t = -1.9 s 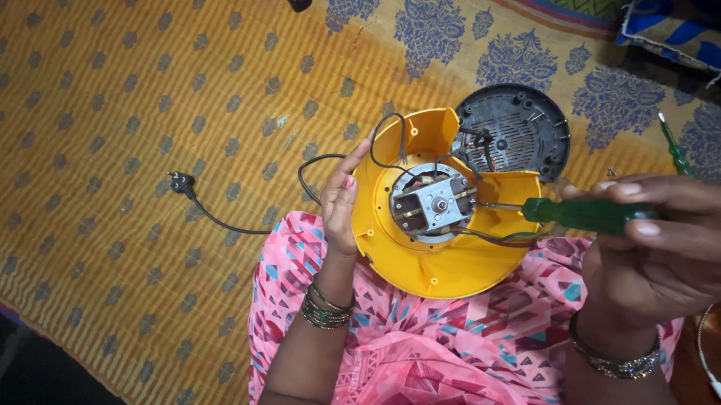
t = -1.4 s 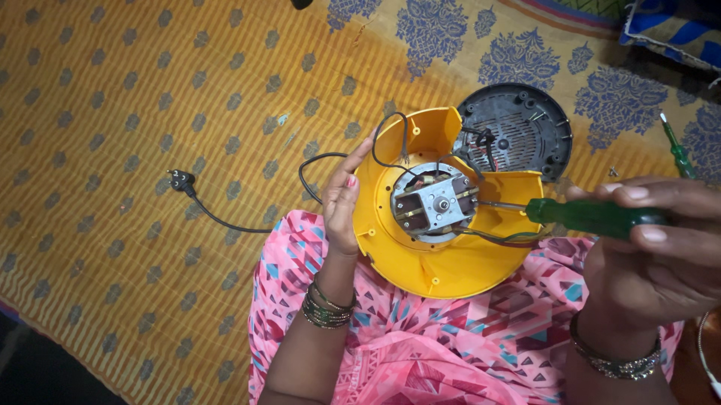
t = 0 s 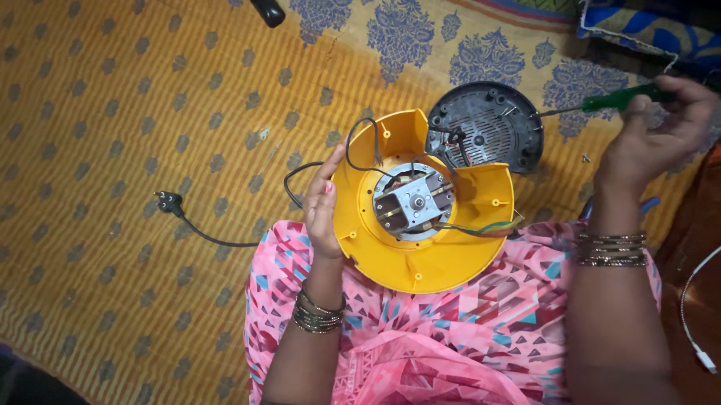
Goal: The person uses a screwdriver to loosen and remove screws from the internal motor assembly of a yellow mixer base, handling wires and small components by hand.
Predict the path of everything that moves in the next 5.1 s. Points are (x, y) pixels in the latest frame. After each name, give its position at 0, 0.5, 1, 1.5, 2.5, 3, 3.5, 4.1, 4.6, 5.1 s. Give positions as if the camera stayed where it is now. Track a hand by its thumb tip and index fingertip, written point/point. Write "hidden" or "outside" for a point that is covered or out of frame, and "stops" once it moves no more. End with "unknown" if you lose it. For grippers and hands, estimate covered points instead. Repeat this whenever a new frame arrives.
large green-handled screwdriver: (604, 102) (603, 106) (604, 106) (608, 108) (626, 94) (535, 167) (538, 176) (532, 177) (498, 184) (489, 190)
right hand: (639, 90)/(664, 84) (628, 107)/(653, 87) (628, 106)/(657, 87) (637, 106)/(661, 92) (670, 108)/(701, 95) (576, 175)/(621, 149) (566, 188)/(616, 164) (557, 190)/(606, 166) (504, 191)/(543, 168) (503, 180)/(519, 178)

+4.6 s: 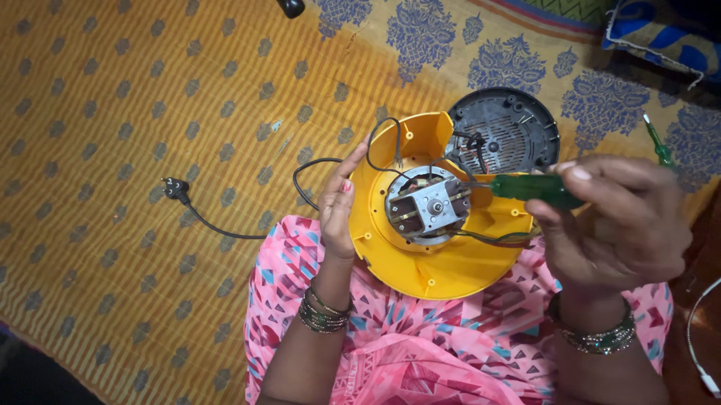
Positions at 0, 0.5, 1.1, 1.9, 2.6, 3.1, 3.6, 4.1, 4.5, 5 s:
large green-handled screwdriver: (524, 188) (515, 194) (509, 193) (512, 183) (518, 182) (522, 193) stops
right hand: (529, 195)/(573, 175) (529, 184)/(549, 183) (520, 198)/(534, 182) (510, 185)/(555, 162) (547, 176)/(554, 163) (541, 193)/(564, 176) (539, 182)/(560, 182) (543, 182)/(558, 187) (537, 194)/(554, 188) (537, 208)/(554, 196)

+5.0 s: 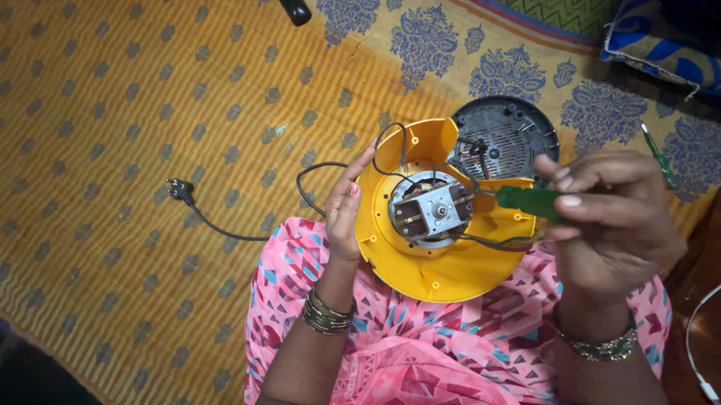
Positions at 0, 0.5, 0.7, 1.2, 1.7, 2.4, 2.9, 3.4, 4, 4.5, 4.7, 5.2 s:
large green-handled screwdriver: (527, 200) (533, 196) (536, 193) (533, 195) (534, 197) (535, 198) (534, 200) (541, 194) (540, 196) (537, 193) (535, 193) (527, 200)
right hand: (544, 214)/(561, 202) (560, 200)/(573, 190) (583, 190)/(585, 179) (565, 195)/(581, 188) (538, 214)/(574, 203) (550, 209)/(575, 205) (556, 209)/(578, 199) (554, 201)/(590, 194) (559, 195)/(597, 189) (553, 186)/(589, 185) (545, 198)/(580, 186) (549, 201)/(571, 193)

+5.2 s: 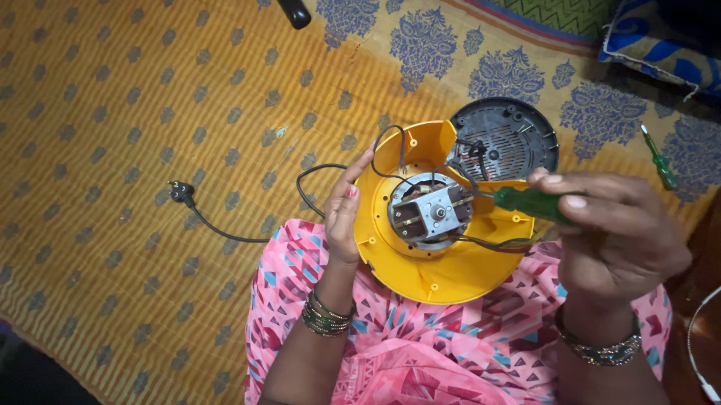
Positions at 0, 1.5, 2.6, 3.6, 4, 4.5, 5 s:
large green-handled screwdriver: (525, 200) (487, 352) (487, 352) (487, 352) (487, 352) (487, 352) (460, 357)
yellow mixer base with motor: (440, 217) (442, 213) (445, 222) (446, 217) (419, 218) (420, 216) (429, 214)
small metal screw: hidden hidden hidden (569, 157) (552, 148) stops
left hand: (354, 188)/(368, 155) (356, 184)/(370, 152) (368, 193)/(381, 159) (370, 193)/(379, 165) (332, 190)/(345, 157) (331, 188)/(341, 153) (345, 185)/(355, 153)
right hand: (547, 202)/(569, 193) (530, 179)/(519, 175) (468, 197)/(470, 197) (578, 138)/(579, 140) (549, 152)/(554, 141) (566, 130)/(571, 113) (484, 353)/(474, 341)

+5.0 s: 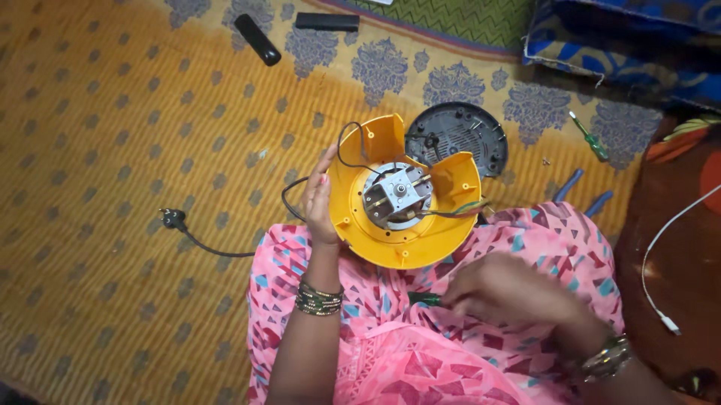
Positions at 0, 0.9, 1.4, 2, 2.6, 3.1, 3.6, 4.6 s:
large green-handled screwdriver: (437, 300) (433, 308) (414, 304) (392, 263) (360, 234) (357, 221) (334, 221) (336, 220)
yellow mixer base with motor: (401, 196) (394, 184) (408, 200) (422, 229) (407, 222) (405, 222) (406, 218) (415, 220)
left hand: (325, 177)/(331, 150) (317, 168)/(320, 144) (331, 180)/(339, 153) (340, 192)/(364, 162) (333, 192)/(361, 152) (331, 192)/(358, 155) (336, 191)/(359, 158) (348, 191)/(365, 158)
right hand: (464, 309)/(454, 301) (454, 305)/(425, 264) (433, 254)/(468, 218) (424, 256)/(477, 235) (417, 243)/(465, 228) (412, 237)/(454, 217) (389, 241)/(410, 229) (392, 229)/(370, 227)

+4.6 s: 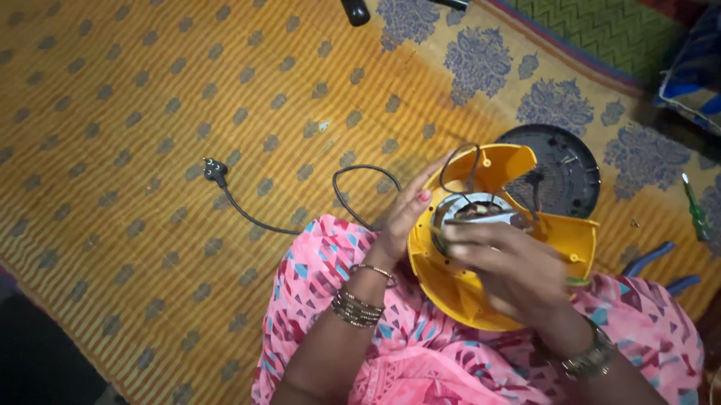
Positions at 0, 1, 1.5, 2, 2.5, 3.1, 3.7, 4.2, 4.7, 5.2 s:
large green-handled screwdriver: (453, 236) (523, 234) (527, 235) (525, 240) (505, 247) (504, 235) (485, 243) (501, 241) (501, 239) (508, 235)
right hand: (477, 246)/(460, 241) (523, 246)/(588, 224) (520, 246)/(603, 219) (520, 246)/(605, 233) (492, 263)/(552, 244) (492, 249)/(534, 227) (499, 259)/(497, 256) (490, 255)/(528, 228) (515, 247)/(537, 231) (507, 249)/(558, 223)

